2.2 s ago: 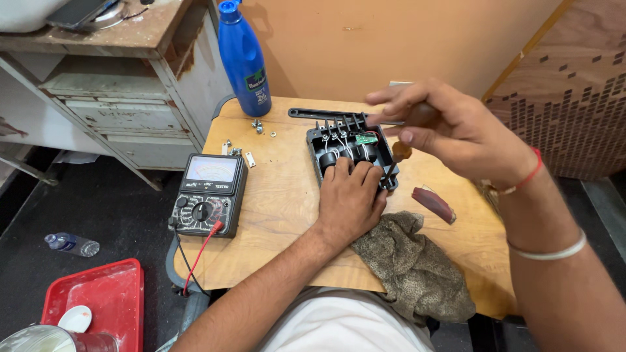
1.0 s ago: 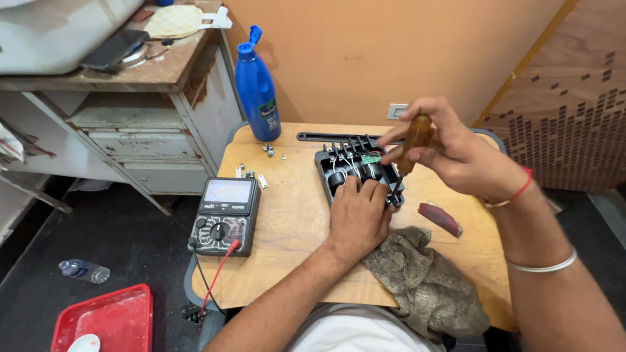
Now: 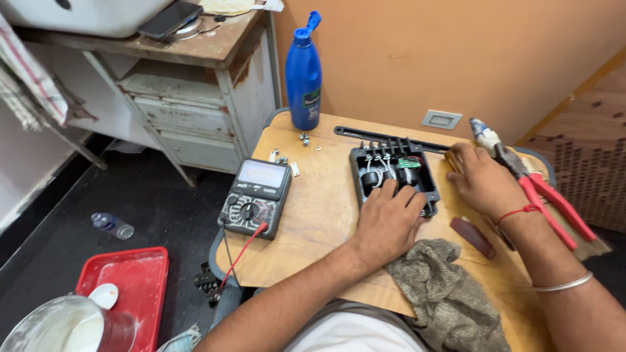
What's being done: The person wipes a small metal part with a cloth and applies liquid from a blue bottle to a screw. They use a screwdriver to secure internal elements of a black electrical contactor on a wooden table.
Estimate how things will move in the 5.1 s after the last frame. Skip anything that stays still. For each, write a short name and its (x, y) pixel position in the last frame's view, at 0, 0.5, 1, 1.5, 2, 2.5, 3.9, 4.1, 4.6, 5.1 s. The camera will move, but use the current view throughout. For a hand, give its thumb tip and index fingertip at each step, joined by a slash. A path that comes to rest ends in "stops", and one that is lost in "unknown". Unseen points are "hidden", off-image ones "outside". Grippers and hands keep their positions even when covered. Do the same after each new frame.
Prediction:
amber-handled screwdriver: (456, 164) (461, 184) stops
blue plastic bottle: (303, 80) (303, 80) (303, 80) (303, 80) (303, 80) (303, 80) (303, 77) (353, 62) (438, 202) (443, 205)
small metal screw with washer: hidden hidden hidden (357, 187) (400, 224) (404, 229) (351, 215) (352, 215) (364, 223) (374, 221)
left hand: (422, 225)/(420, 206) (300, 143)/(306, 138) (294, 159)/(294, 156) (344, 183)/(350, 181) (387, 230)/(399, 215) (399, 237)/(404, 217) (348, 222)/(355, 214) (349, 223)/(357, 215) (360, 229)/(367, 221) (370, 227)/(376, 219)
right hand: (451, 175)/(457, 151) (444, 169)/(451, 157) (428, 209)/(436, 202) (400, 211)/(398, 196) (409, 227)/(405, 219) (413, 233)/(402, 228) (292, 97)/(314, 52) (334, 90)/(370, 36) (439, 227)/(418, 175) (434, 236)/(405, 190)

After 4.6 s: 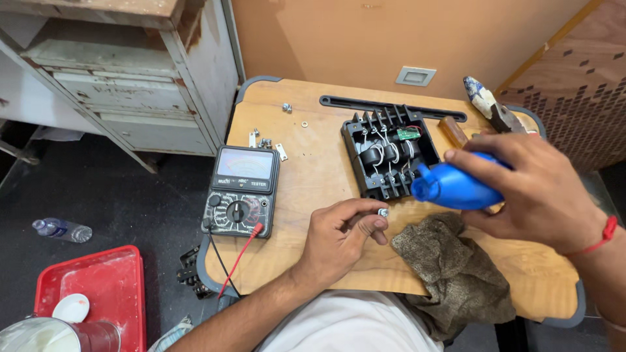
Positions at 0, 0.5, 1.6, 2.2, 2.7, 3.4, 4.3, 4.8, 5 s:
blue plastic bottle: (468, 183) (474, 185) (480, 179) (477, 158) (432, 76) (401, 105) (464, 170) (458, 172) (462, 132)
small metal screw with washer: (382, 212) (396, 210) (396, 209) (380, 213) (363, 207) (350, 204) (388, 217) (385, 217) (380, 218)
left hand: (379, 220)/(385, 209) (392, 217)/(397, 207) (393, 218)/(399, 206) (372, 209)/(382, 213) (365, 217)/(367, 202) (351, 214)/(352, 201) (402, 240)/(382, 217) (397, 236)/(382, 215) (388, 233)/(381, 213)
right hand: (466, 208)/(448, 155) (460, 218)/(432, 173) (472, 212)/(431, 165) (452, 195)/(471, 120) (399, 112)/(447, 30) (392, 130)/(388, 70) (456, 200)/(414, 170) (447, 199)/(416, 164) (438, 178)/(455, 96)

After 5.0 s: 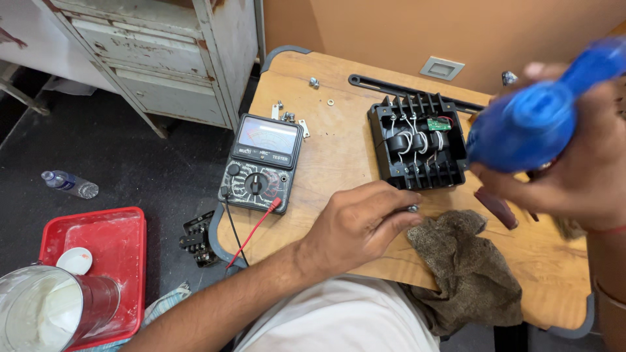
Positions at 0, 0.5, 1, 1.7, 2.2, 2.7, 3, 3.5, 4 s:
blue plastic bottle: (523, 127) (386, 4) (351, 14) (359, 27) stops
brown-grey cloth: (464, 269) (464, 269) (464, 269) (470, 245) (466, 240) (470, 245) (478, 248) (465, 252) (465, 257)
small metal screw with washer: (413, 208) (388, 208) (376, 194) (430, 218) hidden hidden hidden (468, 225) (460, 224)
left hand: (420, 225)/(414, 203) (388, 215)/(390, 210) (368, 195)/(379, 195) (424, 226)/(430, 217) (453, 236)/(464, 234) (459, 223)/(451, 241) (455, 235)/(452, 242) (473, 241)/(460, 229) (461, 237)/(455, 228)
right hand: (479, 174)/(522, 86) (365, 17)/outside (335, 31)/outside (500, 253)/(489, 227) (476, 238)/(470, 225) (469, 255)/(472, 240) (495, 248)/(493, 235) (472, 226)/(480, 210) (469, 218)/(476, 201)

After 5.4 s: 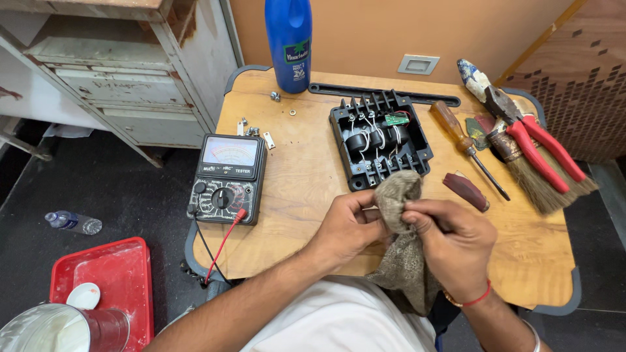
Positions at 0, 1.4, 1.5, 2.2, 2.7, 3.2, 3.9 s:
brown-grey cloth: (403, 235) (386, 215) (389, 220) (397, 239) (409, 244) (401, 244) (403, 250)
left hand: (395, 221)/(400, 207) (387, 226)/(396, 211) (386, 227)/(394, 207) (393, 224)/(394, 219) (405, 226)/(411, 212) (399, 226)/(403, 217) (397, 223)/(396, 210)
right hand: (412, 214)/(414, 205) (414, 226)/(396, 213) (409, 222)/(400, 213) (409, 225)/(405, 210) (414, 231)/(424, 217) (424, 223)/(426, 211) (418, 212)/(412, 202)

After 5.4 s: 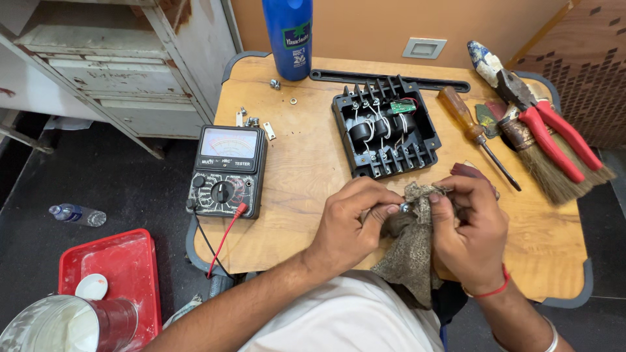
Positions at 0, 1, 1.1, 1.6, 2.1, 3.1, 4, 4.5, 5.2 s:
brown-grey cloth: (413, 244) (421, 246) (426, 248) stops
small metal screw with washer: (405, 206) (382, 190) (388, 191) (409, 205) (412, 208) (412, 154) (410, 158) (410, 157) (432, 166)
left hand: (395, 209)/(399, 203) (374, 187)/(381, 199) (379, 188)/(386, 202) (401, 206)/(403, 207) (404, 206)/(407, 211) (399, 178)/(403, 148) (403, 176)/(403, 151) (401, 175)/(402, 150) (428, 182)/(422, 171)
right hand: (436, 196)/(444, 185) (453, 201)/(456, 190) (453, 199)/(453, 180) (409, 214)/(412, 200) (415, 216)/(417, 202) (420, 168)/(419, 166) (419, 171)/(417, 159) (414, 169)/(414, 161) (438, 171)/(441, 159)

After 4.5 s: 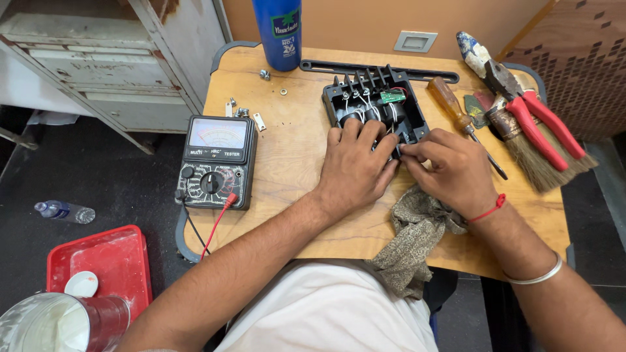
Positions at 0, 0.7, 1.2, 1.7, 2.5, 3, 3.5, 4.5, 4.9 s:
small metal screw with washer: (401, 148) (423, 156) (419, 163) (409, 143) (403, 152) hidden hidden (407, 162) (410, 160)
left hand: (392, 166)/(393, 140) (418, 171)/(412, 160) (415, 170)/(418, 161) (388, 157)/(396, 146) (391, 169)/(392, 147) (396, 166)/(402, 146) (402, 165)/(406, 148) (399, 168)/(404, 154) (397, 170)/(405, 154)
right hand: (405, 159)/(404, 151) (429, 161)/(432, 149) (427, 170)/(426, 154) (422, 151)/(418, 141) (417, 158)/(415, 153) (411, 156)/(417, 160) (411, 163)/(422, 165) (410, 163)/(426, 159) (412, 162)/(427, 158)

